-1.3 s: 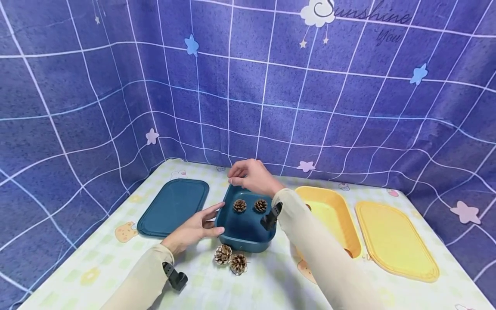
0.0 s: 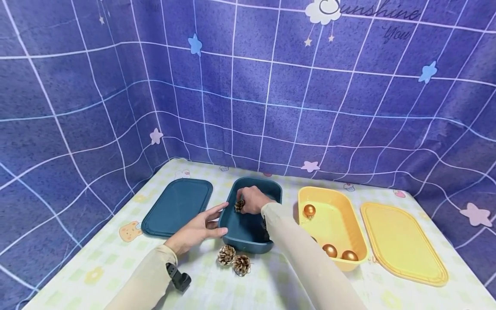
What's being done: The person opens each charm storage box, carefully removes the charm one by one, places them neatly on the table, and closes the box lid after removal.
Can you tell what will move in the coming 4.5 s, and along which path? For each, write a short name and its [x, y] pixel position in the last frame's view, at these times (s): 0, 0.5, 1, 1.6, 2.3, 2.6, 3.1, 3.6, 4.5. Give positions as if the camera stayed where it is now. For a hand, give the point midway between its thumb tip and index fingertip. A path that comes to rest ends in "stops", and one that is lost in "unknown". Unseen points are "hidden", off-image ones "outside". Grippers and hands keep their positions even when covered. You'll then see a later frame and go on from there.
brown pine cone: [240, 206] [240, 204] [241, 196] [243, 211] [257, 249] [258, 258] [260, 270] stops
right hand: [234, 206] [233, 205] [234, 197] [236, 212] [252, 248] [254, 257] [256, 268] [256, 267] [261, 264]

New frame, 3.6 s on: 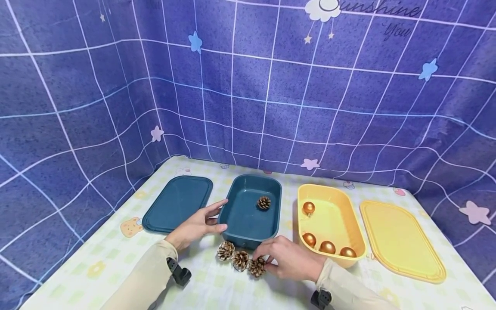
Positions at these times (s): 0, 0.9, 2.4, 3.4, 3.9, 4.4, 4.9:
right hand: [255, 263] [260, 260] [248, 178] [258, 201] [257, 199] [255, 195] [251, 196]

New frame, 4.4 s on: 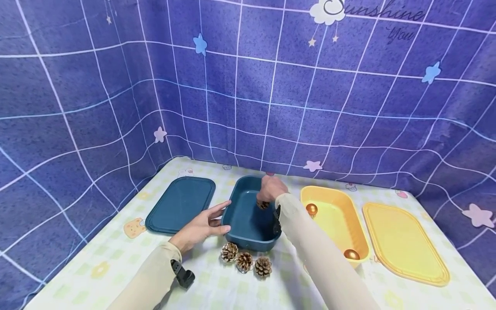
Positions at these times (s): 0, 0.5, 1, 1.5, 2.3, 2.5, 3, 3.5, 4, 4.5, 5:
brown pine cone: [263, 204] [260, 202] [260, 205] [266, 226] [282, 263] [282, 265] [282, 267] stops
right hand: [258, 196] [254, 197] [254, 203] [261, 226] [276, 263] [275, 265] [273, 269] [275, 271] [279, 265] [294, 254] [320, 234]

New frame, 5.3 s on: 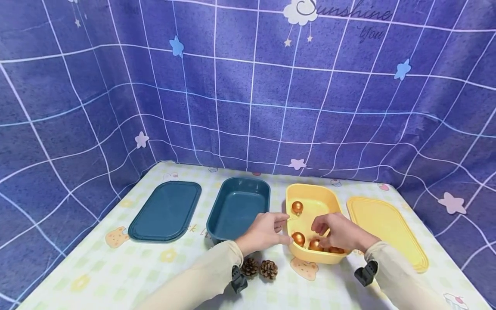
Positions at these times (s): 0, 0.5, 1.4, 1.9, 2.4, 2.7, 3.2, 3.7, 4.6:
gold ball ornament: [315, 245] [314, 244] [308, 250] [300, 274] [296, 273] [294, 274] stops
right hand: [310, 240] [308, 246] [304, 252] [294, 276] [290, 275] stops

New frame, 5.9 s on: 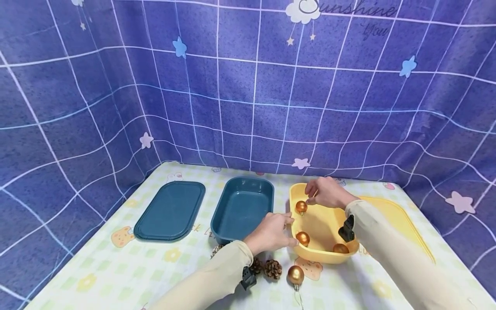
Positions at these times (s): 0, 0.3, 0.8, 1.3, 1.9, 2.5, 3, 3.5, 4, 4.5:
gold ball ornament: [301, 207] [301, 207] [300, 207] [303, 203] [306, 201] [307, 200] [308, 208] [314, 233] [317, 252] [317, 271]
right hand: [301, 199] [297, 199] [295, 207] [297, 204] [299, 203] [300, 204] [300, 213] [307, 236] [311, 257] [309, 275]

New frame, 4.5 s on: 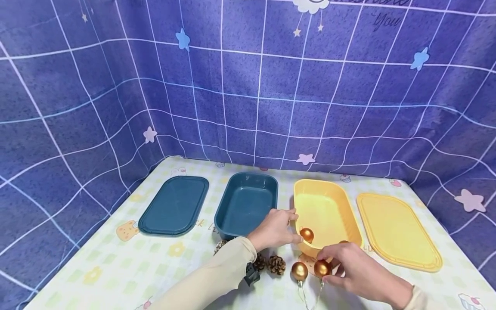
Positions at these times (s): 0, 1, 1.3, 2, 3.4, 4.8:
right hand: [313, 273] [308, 273] [308, 274] [308, 274] [305, 216] [304, 233]

